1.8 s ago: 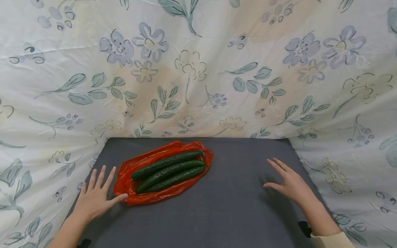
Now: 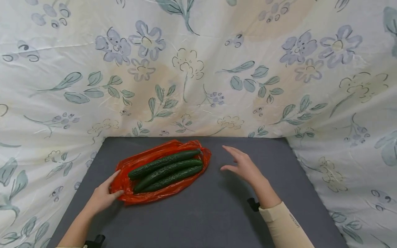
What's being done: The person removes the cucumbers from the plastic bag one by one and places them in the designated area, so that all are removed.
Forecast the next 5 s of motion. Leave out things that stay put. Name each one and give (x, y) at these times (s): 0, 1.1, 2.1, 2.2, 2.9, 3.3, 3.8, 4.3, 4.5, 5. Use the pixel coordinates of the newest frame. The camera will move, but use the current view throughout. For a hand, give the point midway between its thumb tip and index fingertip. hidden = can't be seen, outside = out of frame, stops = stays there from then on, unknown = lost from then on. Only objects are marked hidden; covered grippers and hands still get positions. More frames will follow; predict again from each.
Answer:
dark green cucumber: (164, 162) (164, 162) (164, 162) (164, 162) (164, 162) (165, 161) (164, 160) (165, 155) (167, 151) (180, 146)
right hand: (223, 158) (201, 153) (178, 152) (176, 153) (174, 157) (173, 157) (173, 157) (176, 152) (178, 148) (192, 143)

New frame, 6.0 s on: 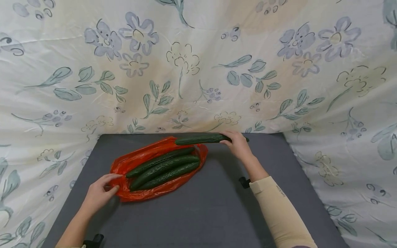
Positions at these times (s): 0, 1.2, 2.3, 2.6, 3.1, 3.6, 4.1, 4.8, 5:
dark green cucumber: (212, 138) (237, 138) (241, 144) stops
right hand: (221, 138) (246, 138) (249, 143) (249, 144) (250, 144) (245, 135) (237, 133) (217, 133) (212, 135)

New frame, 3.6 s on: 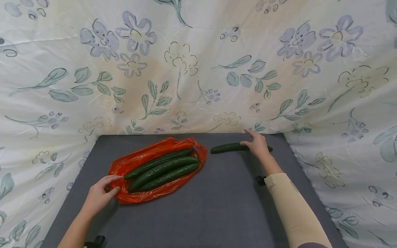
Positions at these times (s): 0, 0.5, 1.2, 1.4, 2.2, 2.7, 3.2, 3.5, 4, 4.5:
right hand: (244, 136) (236, 134) (217, 134) (212, 136) (188, 146) (176, 157) (173, 164) (171, 165) (171, 163) (174, 155)

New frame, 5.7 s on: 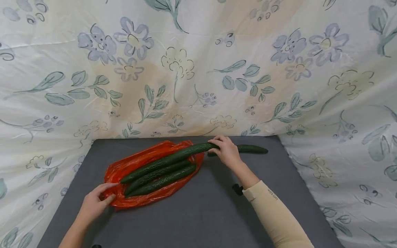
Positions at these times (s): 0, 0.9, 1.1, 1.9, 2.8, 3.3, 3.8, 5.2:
dark green cucumber: (194, 149) (228, 147) (233, 149) (237, 155) stops
right hand: (210, 146) (241, 148) (246, 150) (247, 156) (243, 149) (233, 144) (213, 142) (177, 150)

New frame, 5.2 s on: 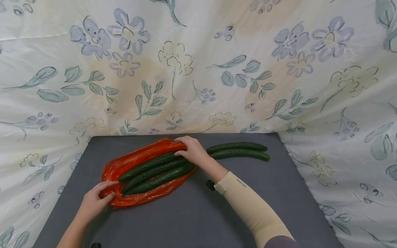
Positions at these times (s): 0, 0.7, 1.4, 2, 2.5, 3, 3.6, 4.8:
dark green cucumber: (153, 163) (153, 163) (153, 163) (154, 162) (158, 159) (166, 152) (185, 150) (230, 152)
right hand: (175, 148) (165, 160) (165, 160) (165, 158) (169, 154) (179, 148) (198, 148) (242, 152)

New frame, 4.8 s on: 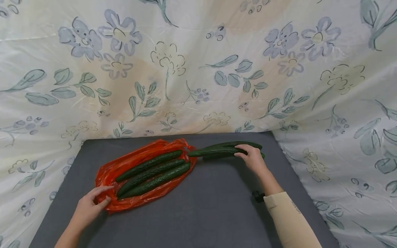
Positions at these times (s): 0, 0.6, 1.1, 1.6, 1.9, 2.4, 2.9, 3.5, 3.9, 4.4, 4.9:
dark green cucumber: (225, 151) (234, 158) (235, 158) (235, 158) stops
right hand: (237, 151) (248, 159) (247, 159) (247, 158) (247, 159) (240, 153) (230, 147) (215, 144) (203, 145) (191, 150) (179, 155)

